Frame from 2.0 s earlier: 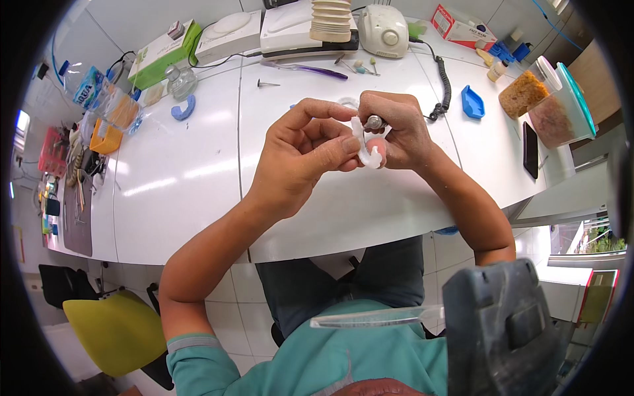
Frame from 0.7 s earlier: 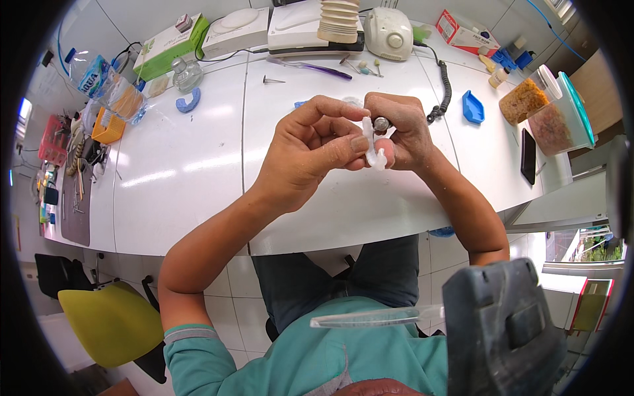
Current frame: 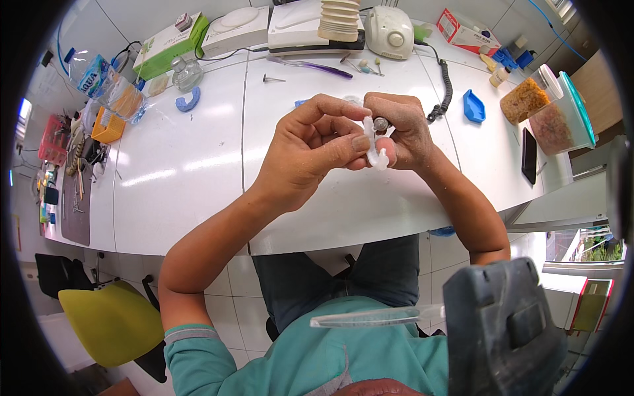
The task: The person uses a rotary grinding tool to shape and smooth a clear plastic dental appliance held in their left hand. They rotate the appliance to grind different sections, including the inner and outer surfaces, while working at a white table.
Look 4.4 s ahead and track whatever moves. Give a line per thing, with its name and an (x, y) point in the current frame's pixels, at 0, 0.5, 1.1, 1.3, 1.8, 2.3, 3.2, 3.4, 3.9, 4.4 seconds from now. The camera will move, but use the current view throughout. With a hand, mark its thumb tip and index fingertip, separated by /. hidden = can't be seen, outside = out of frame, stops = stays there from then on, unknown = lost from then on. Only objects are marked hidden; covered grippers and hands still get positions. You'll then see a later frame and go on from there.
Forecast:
clear plastic dental appliance: (372, 149) (369, 139) (369, 142) (367, 138) (361, 133) (364, 141) (367, 145) stops
rotary grinding handpiece: (381, 126) (414, 106) (404, 115) (400, 118) (412, 118) (381, 117) (381, 121) stops
left hand: (363, 142)/(362, 112) (356, 132)/(358, 106) (362, 134)/(360, 110) (359, 132)/(358, 107) (359, 141)/(357, 114) stops
right hand: (378, 176)/(376, 131) (387, 127)/(387, 113) (370, 121)/(373, 123) (370, 117)/(372, 118) (386, 113)/(391, 115) (357, 152)/(378, 124) (360, 148)/(377, 127) stops

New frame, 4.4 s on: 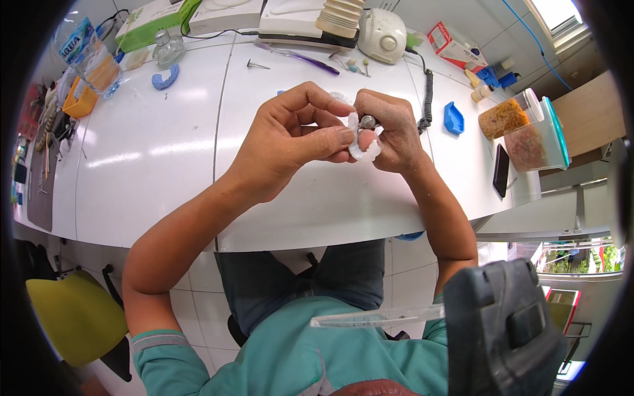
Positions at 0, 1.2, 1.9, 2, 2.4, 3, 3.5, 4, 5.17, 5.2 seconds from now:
rotary grinding handpiece: (368, 123) (368, 124) (368, 124) (368, 124) (368, 123) (369, 124) (401, 124) (399, 131) stops
right hand: (350, 144)/(365, 128) (342, 149)/(360, 128) (342, 150)/(360, 129) (343, 149)/(360, 129) (343, 151)/(360, 128) (342, 151)/(361, 132) (366, 130)/(365, 120) (362, 129)/(360, 126) stops

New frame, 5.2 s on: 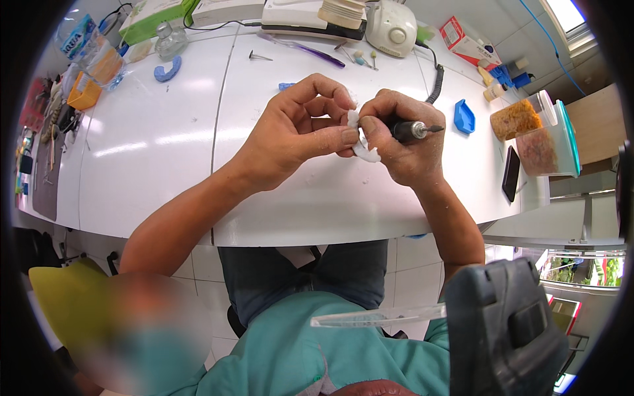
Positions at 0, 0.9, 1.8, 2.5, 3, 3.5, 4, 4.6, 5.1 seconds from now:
clear plastic dental appliance: (359, 146) (352, 133) (366, 143) stops
rotary grinding handpiece: (409, 130) (367, 118) (377, 123) stops
left hand: (351, 137)/(348, 104) (336, 119)/(336, 102) (348, 115)/(350, 106) (351, 118)/(352, 112) stops
right hand: (365, 122)/(365, 123) (347, 150)/(370, 122) (369, 159)/(374, 126) (373, 167)/(370, 128) stops

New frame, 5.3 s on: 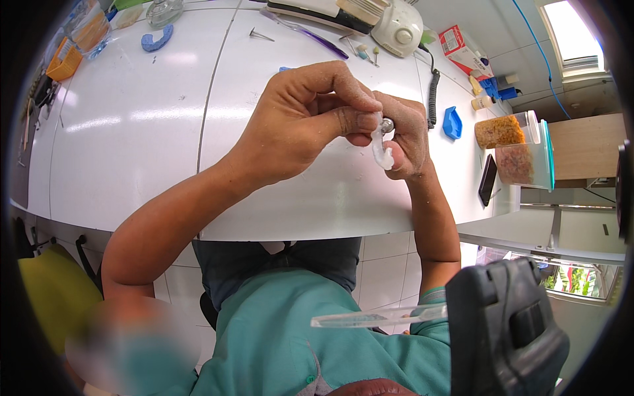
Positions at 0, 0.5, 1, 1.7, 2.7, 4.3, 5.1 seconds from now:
rotary grinding handpiece: (387, 126) (387, 125) (387, 125) (387, 125) (386, 124) (387, 126) (431, 124)
right hand: (388, 163)/(374, 128) (388, 167)/(372, 126) (389, 163)/(374, 127) (389, 167)/(371, 126) (390, 164)/(372, 126) (389, 165)/(371, 129) (389, 120)/(387, 117)

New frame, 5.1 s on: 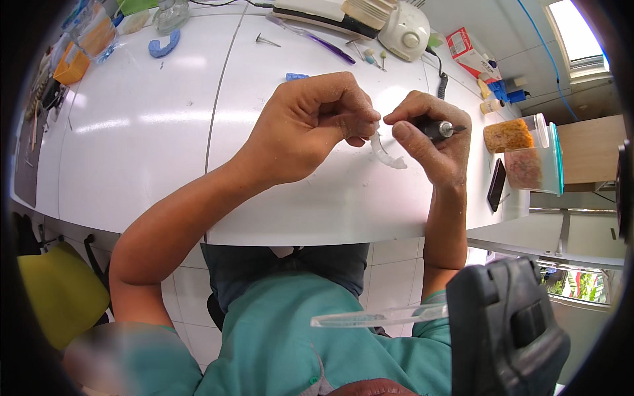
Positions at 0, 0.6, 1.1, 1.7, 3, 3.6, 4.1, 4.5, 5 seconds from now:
clear plastic dental appliance: (381, 152) (374, 154) (382, 146) (371, 146) (377, 137) stops
rotary grinding handpiece: (437, 130) (418, 134) (420, 130) (416, 137) (393, 122) (392, 123) (394, 124) (394, 125) (401, 121)
left hand: (364, 125)/(372, 119) (357, 130)/(369, 124) (365, 130)/(372, 121) (364, 125)/(372, 110) (376, 175)/(380, 97) (377, 178)/(380, 99) (378, 179)/(384, 101) (378, 177)/(384, 102) (376, 175)/(381, 96)
right hand: (394, 126)/(392, 122) (381, 137)/(377, 131) (386, 129)/(381, 127) (382, 132)/(376, 128) (359, 151)/(384, 121) (352, 141)/(382, 123) (352, 141)/(380, 125) (346, 144)/(373, 120) (371, 145)/(386, 120)

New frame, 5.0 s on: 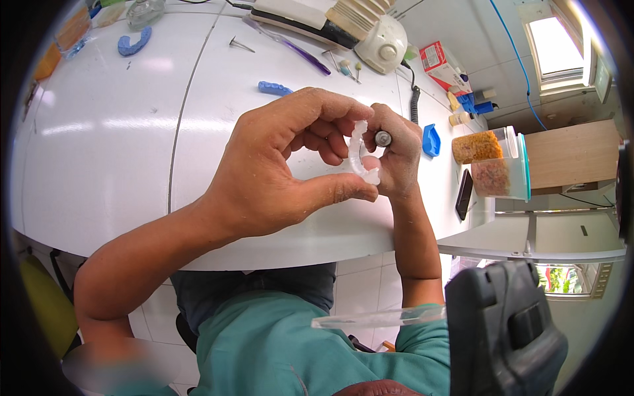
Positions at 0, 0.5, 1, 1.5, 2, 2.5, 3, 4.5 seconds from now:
clear plastic dental appliance: (356, 155) (343, 153) (343, 160) (349, 148) (356, 152) stops
rotary grinding handpiece: (382, 139) (401, 151) (397, 154) (383, 137) (371, 139) stops
left hand: (358, 196)/(367, 113) (341, 184)/(368, 113) (343, 190)/(367, 123) (355, 187)/(359, 110) (355, 187)/(361, 113) (353, 184)/(364, 112) (353, 186)/(367, 113) (358, 188)/(365, 118)
right hand: (353, 165)/(364, 136) (350, 148)/(356, 137) (357, 145)/(355, 143) (337, 158)/(368, 136) (333, 173)/(362, 139) (335, 166)/(357, 139) (330, 165)/(357, 138) (336, 160)/(360, 142)

